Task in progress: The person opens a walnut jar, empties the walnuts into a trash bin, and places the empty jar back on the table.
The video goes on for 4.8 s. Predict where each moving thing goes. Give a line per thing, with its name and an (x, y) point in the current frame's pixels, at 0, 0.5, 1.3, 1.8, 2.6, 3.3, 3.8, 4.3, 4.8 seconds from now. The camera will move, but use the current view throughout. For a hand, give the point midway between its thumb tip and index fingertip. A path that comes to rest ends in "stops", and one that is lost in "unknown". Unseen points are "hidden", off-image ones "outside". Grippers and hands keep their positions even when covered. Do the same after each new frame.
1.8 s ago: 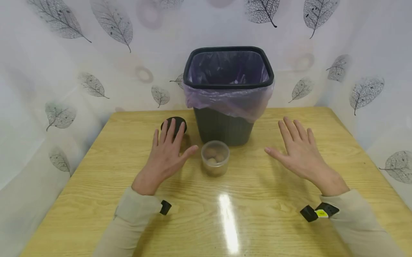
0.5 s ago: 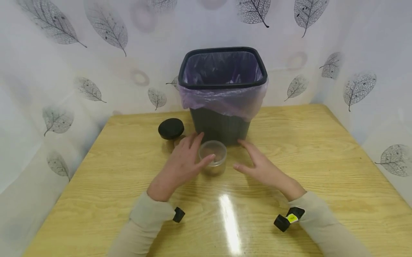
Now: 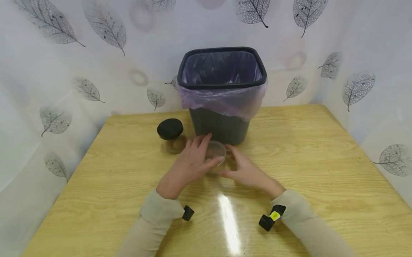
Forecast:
clear plastic jar: (216, 160) (217, 160) (227, 151) (232, 147) (236, 143) (233, 146) (241, 146) stops
clear round lid: (214, 153) (216, 152) (222, 147) (224, 145) (232, 141) (228, 143) (233, 146) stops
left hand: (215, 146) (219, 146) (225, 145) (228, 143) (233, 138) (230, 140) (239, 145) (237, 146) (235, 143)
right hand: (221, 158) (212, 157) (225, 152) (232, 146) (236, 147) (234, 151) (240, 147) stops

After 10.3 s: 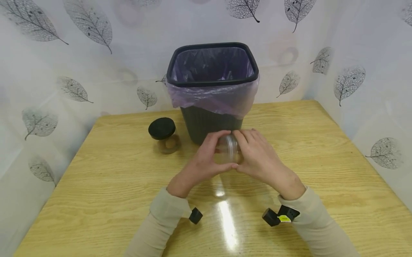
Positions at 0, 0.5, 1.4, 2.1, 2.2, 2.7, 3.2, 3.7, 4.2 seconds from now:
clear plastic jar: (236, 149) (234, 147) (244, 144) (250, 135) (251, 134) (257, 126) (268, 112) (278, 88) (277, 55)
clear round lid: (227, 148) (223, 145) (212, 157) (210, 164) (210, 164) (206, 165) stops
bunch of walnuts: hidden hidden (244, 146) (249, 138) (251, 136) (256, 128) (266, 115) (278, 94) (275, 65)
left hand: (233, 148) (229, 145) (219, 156) (216, 167) (214, 165) (203, 147) (173, 120) (163, 79) (181, 53)
right hand: (232, 150) (233, 149) (245, 145) (252, 136) (253, 134) (258, 127) (269, 112) (278, 88) (274, 59)

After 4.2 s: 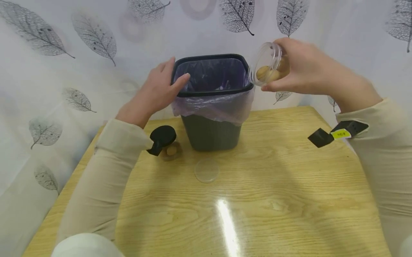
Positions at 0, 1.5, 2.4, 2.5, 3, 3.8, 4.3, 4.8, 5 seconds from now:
clear plastic jar: (269, 66) (240, 62) (240, 61) (241, 62) (254, 58) (241, 58) (242, 67) (247, 63) (254, 57)
bunch of walnuts: (268, 74) (242, 70) hidden hidden hidden hidden hidden hidden hidden
right hand: (267, 69) (243, 61) (242, 58) (243, 59) (254, 58) (247, 58) (248, 61) (251, 61) (255, 57)

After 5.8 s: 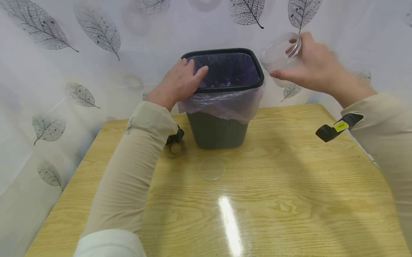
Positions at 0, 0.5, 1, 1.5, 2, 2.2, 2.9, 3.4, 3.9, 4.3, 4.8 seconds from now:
clear plastic jar: (282, 57) (284, 75) (282, 91) (276, 106) (271, 114) (270, 116) (264, 126) (263, 129) stops
right hand: (283, 56) (287, 68) (281, 85) (274, 101) (271, 112) (269, 115) (265, 123) (265, 127) (267, 126) (268, 120) (266, 120)

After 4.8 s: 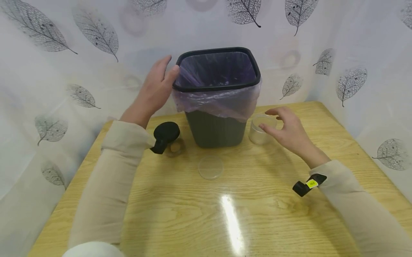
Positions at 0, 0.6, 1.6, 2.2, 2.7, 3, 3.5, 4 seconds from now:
walnut jar with black lid: (170, 139) (170, 139) (170, 139) (170, 139) (165, 139) (165, 141) (165, 144) (172, 148)
left hand: (174, 59) (155, 86) (157, 124) (165, 129) (165, 132) (164, 132) (162, 136) (170, 142)
right hand: (264, 119) (246, 132) (206, 145) (183, 148) (177, 145) (175, 144) (172, 146) (177, 150)

